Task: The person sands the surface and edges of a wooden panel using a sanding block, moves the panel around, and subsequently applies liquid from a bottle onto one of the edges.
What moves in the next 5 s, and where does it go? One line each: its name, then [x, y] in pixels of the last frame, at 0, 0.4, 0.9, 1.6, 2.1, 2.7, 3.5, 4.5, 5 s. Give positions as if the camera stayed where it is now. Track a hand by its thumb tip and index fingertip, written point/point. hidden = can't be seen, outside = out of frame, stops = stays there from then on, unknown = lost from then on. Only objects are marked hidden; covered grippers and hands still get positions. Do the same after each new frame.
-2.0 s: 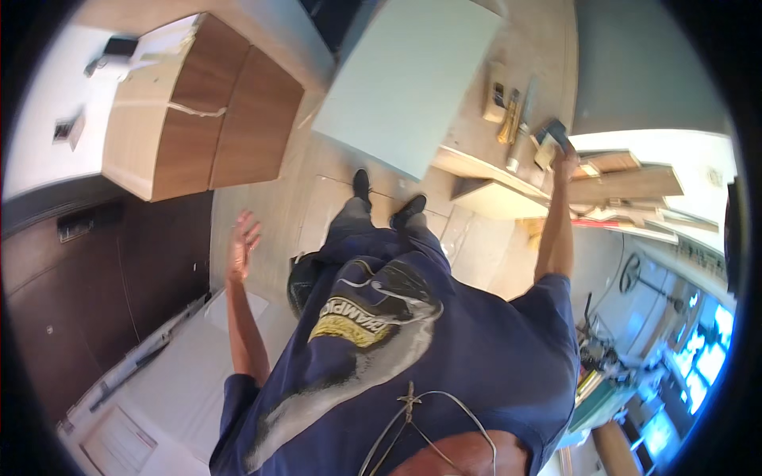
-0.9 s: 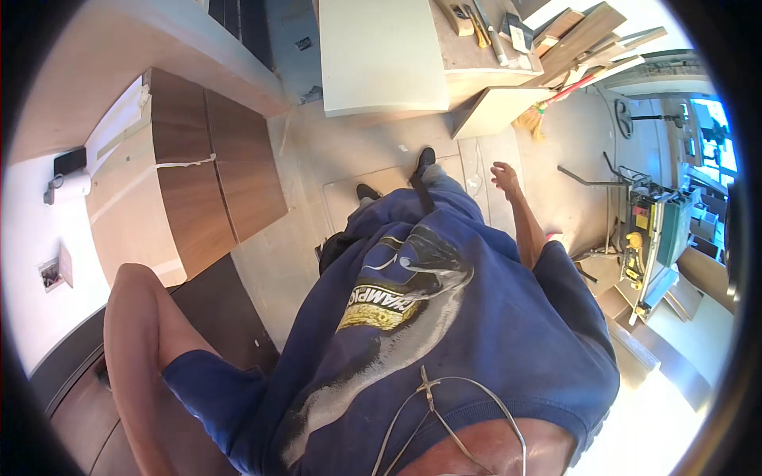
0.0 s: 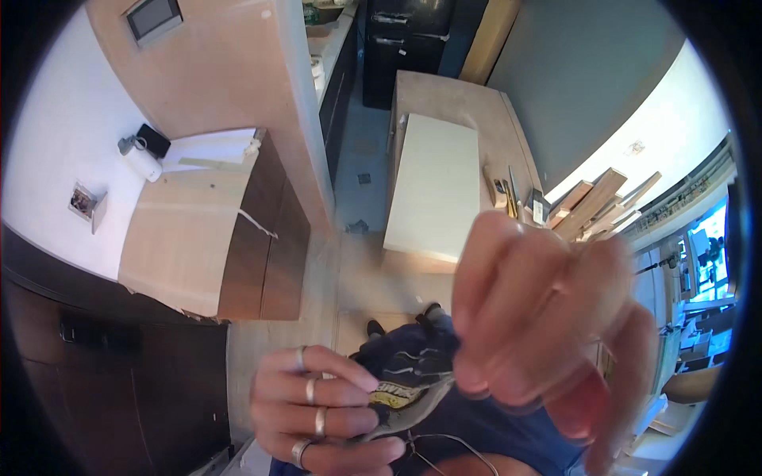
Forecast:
pale laminated wooden panel: [436, 184] [436, 184] [436, 184] [436, 184] [436, 184] [461, 193] [454, 193] [455, 192] [459, 170]
left hand: [407, 464]/[390, 438] outside/[435, 475] [422, 442]/[425, 421] [520, 328]/[516, 321] [392, 236]/[386, 229] [401, 254]/[390, 251] [406, 255]/[402, 257] [403, 248]/[401, 251] [414, 226]/[409, 231]
right hand: [506, 390]/[522, 393] [540, 461]/outside [573, 444]/[569, 464] [409, 278]/[418, 249] [488, 282]/[497, 270] [485, 259]/[484, 256] [488, 267]/[481, 271] [406, 262]/[396, 269] [435, 265]/[455, 239]

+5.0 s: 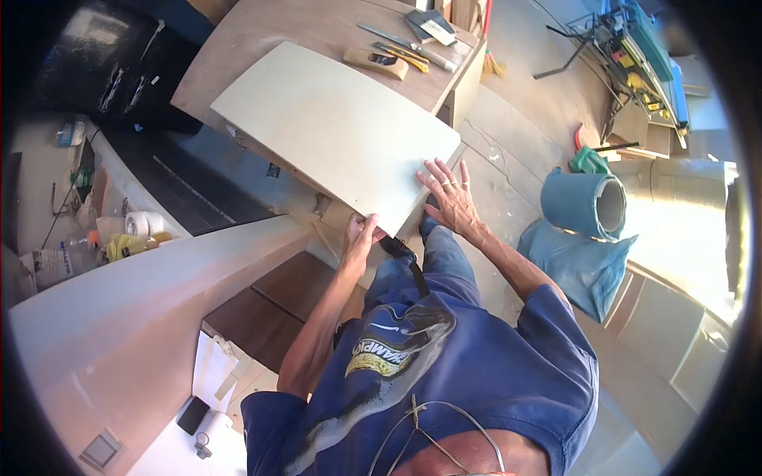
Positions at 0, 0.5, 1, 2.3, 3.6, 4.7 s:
pale laminated wooden panel: [339, 131] [369, 51] [396, 44] [346, 140] [345, 141] [352, 150]
long metal file with pale handle: [408, 45] [408, 45] [408, 45] [408, 45] [408, 45] [446, 183]
left hand: [377, 214]/[376, 213] [456, 138]/[448, 109] [383, 110]/[388, 113] [334, 198]/[341, 196] [356, 146]/[346, 134] [356, 137]/[346, 126]
right hand: [430, 208]/[417, 175] [452, 122]/[453, 101] [479, 62]/[474, 57] [447, 147]/[438, 146] [449, 75]/[444, 70] [458, 206]/[459, 189]

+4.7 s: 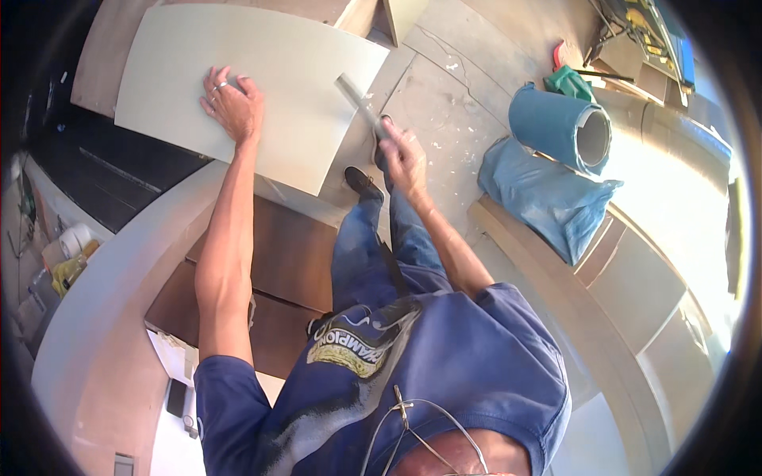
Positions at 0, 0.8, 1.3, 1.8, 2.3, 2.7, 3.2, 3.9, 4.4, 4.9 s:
long metal file with pale handle: [368, 115] [385, 65] [390, 91] [388, 56] [391, 97] [388, 50] [384, 61] outside outside outside
right hand: [386, 144]/[386, 122] [391, 76]/[382, 58] [395, 91]/[385, 77] [392, 76]/[382, 61] [394, 96]/[381, 85] [393, 71]/[382, 58] [380, 85]/[375, 67] outside [376, 52]/[401, 47] [357, 99]/[361, 91]

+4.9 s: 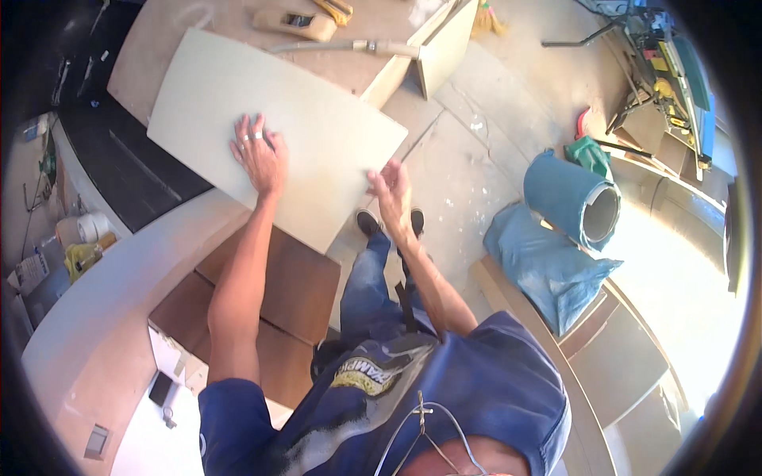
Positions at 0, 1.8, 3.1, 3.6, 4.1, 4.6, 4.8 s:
pale laminated wooden panel: [274, 133] [277, 138] [293, 146] [296, 146] [295, 145] [302, 144] [292, 142]
dark sanding block: hidden hidden [374, 168] [389, 157] [420, 127] [422, 124] [344, 223]
left hand: [269, 133]/[260, 116] [271, 137]/[262, 117] [358, 97]/[358, 94] [362, 97]/[363, 93] [362, 97]/[361, 93] [362, 97]/[363, 93] [351, 94]/[351, 90]

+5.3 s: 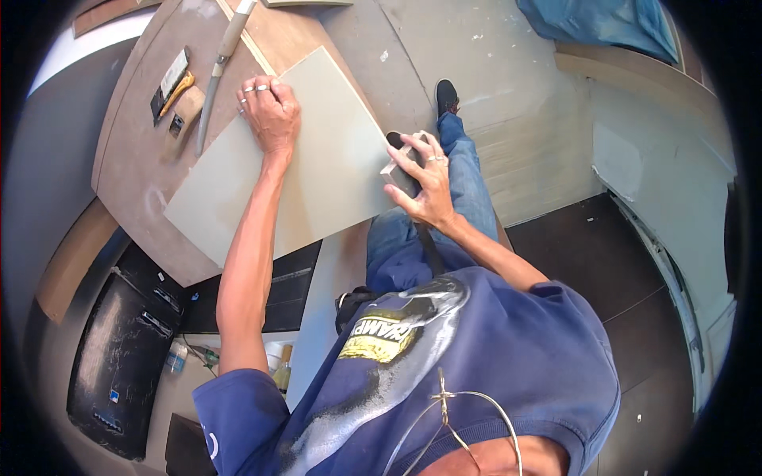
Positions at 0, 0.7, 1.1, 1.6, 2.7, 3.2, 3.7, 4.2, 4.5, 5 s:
dark sanding block: [406, 170] [303, 26] [329, 51] [313, 44] [392, 152] [407, 181] [407, 193] [415, 183] [366, 99] [381, 129]
left hand: [274, 83]/[272, 81] [286, 74]/[283, 72] [282, 74]/[280, 72] [284, 69]/[282, 67] [277, 72]/[272, 69] [277, 73]/[272, 69] [276, 72]/[272, 70] [279, 74]/[275, 71] [280, 69]/[274, 62] [278, 69]/[273, 63]
right hand: [378, 176]/[377, 138] [299, 54]/[297, 23] [310, 78]/[305, 44] [308, 63]/[306, 30] [366, 157]/[364, 128] [383, 182]/[381, 155] [381, 193]/[378, 165] [387, 182]/[386, 153] [348, 125]/[342, 93] [360, 140]/[361, 106]

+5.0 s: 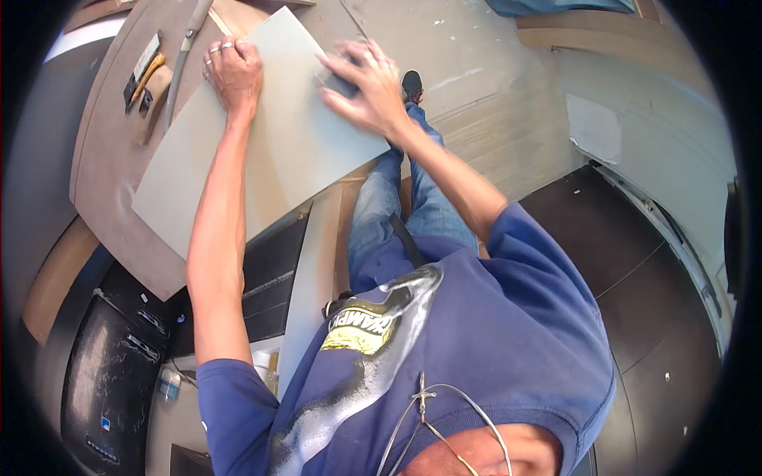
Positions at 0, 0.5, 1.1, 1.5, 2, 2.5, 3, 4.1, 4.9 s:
dark sanding block: [345, 79] [330, 56] [376, 110] [311, 37] [453, 117] [495, 162] [486, 130] [388, 154] [366, 103]
left hand: [243, 40]/[238, 37] [242, 42]/[238, 41] [237, 54]/[235, 54] [238, 51]/[236, 51] outside [355, 48]/[356, 33] [365, 132]/[358, 115] [287, 26]/[277, 15] [262, 28]/[260, 22]
right hand: [325, 92]/[323, 58] [309, 70]/[308, 35] [344, 117]/[341, 82] [289, 51]/[287, 17] [444, 109]/[458, 78] [504, 144]/[517, 125] [488, 110]/[496, 90] [375, 150]/[373, 112] [347, 116]/[348, 77]

